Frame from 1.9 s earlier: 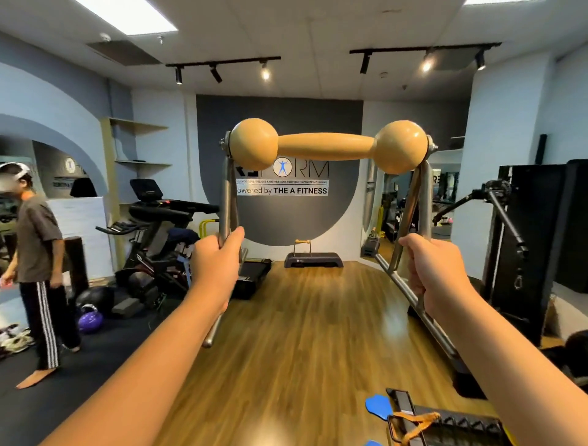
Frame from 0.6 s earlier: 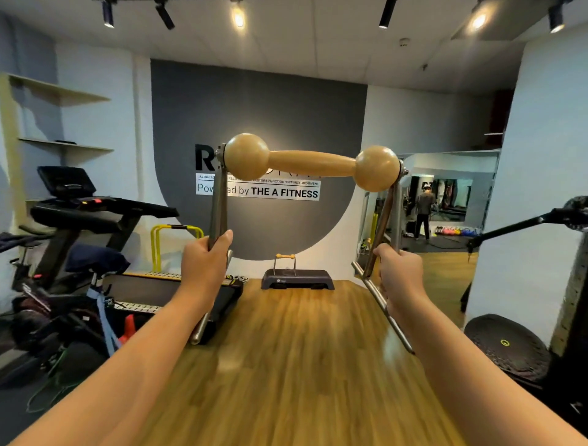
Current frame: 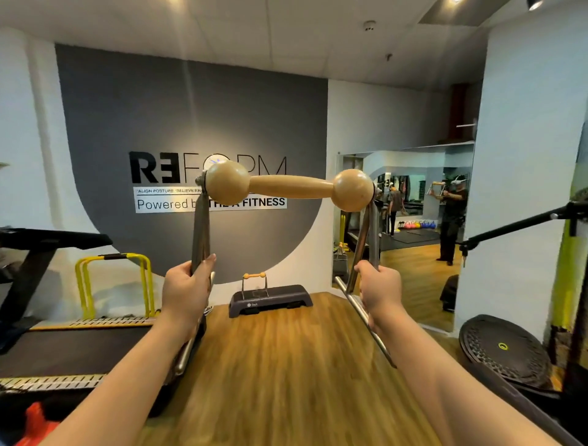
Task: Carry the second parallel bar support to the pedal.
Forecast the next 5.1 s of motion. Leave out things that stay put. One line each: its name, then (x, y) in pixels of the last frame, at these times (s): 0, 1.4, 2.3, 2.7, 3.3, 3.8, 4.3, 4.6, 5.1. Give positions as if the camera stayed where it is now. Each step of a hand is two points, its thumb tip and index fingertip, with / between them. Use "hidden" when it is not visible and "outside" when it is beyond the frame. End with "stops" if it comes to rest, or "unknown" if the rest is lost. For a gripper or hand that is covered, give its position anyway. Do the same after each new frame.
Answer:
wooden-handled metal parallel bar support: (290, 187) (294, 199) (295, 198) (295, 197) (297, 205) (291, 219) (289, 239) (288, 251) (292, 269)
left hand: (211, 255)/(212, 280) (271, 219)/(270, 227) (280, 217)/(280, 221) (280, 213)/(279, 216) (285, 218)/(285, 219) (281, 225)/(280, 229) (279, 240)/(279, 244) (280, 252)/(280, 253) (282, 269)/(281, 272)
right hand: (359, 268)/(361, 280) (317, 223)/(316, 227) (314, 215)/(313, 217) (311, 213)/(310, 215) (310, 217)/(310, 219) (304, 228)/(304, 228) (301, 244)/(301, 244) (299, 254)/(300, 253) (302, 270)/(302, 271)

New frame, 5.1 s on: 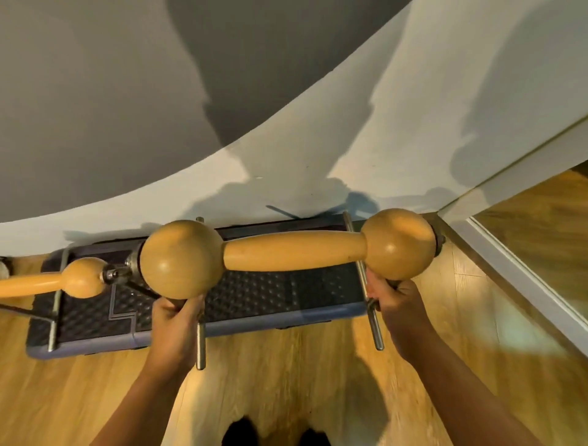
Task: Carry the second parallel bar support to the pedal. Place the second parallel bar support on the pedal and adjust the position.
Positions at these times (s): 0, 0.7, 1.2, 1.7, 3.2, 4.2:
wooden-handled metal parallel bar support: (294, 251) (278, 238) (282, 246) (280, 252) (260, 265) (260, 265)
left hand: (200, 289)/(201, 292) (222, 275)/(210, 293) (224, 283)/(214, 296) (222, 277)/(219, 294) outside (64, 310)/(74, 268)
right hand: (366, 274)/(369, 296) (332, 269)/(334, 286) (327, 270)/(328, 286) (326, 271)/(326, 283) (63, 230)/(111, 113) (242, 297)/(238, 250)

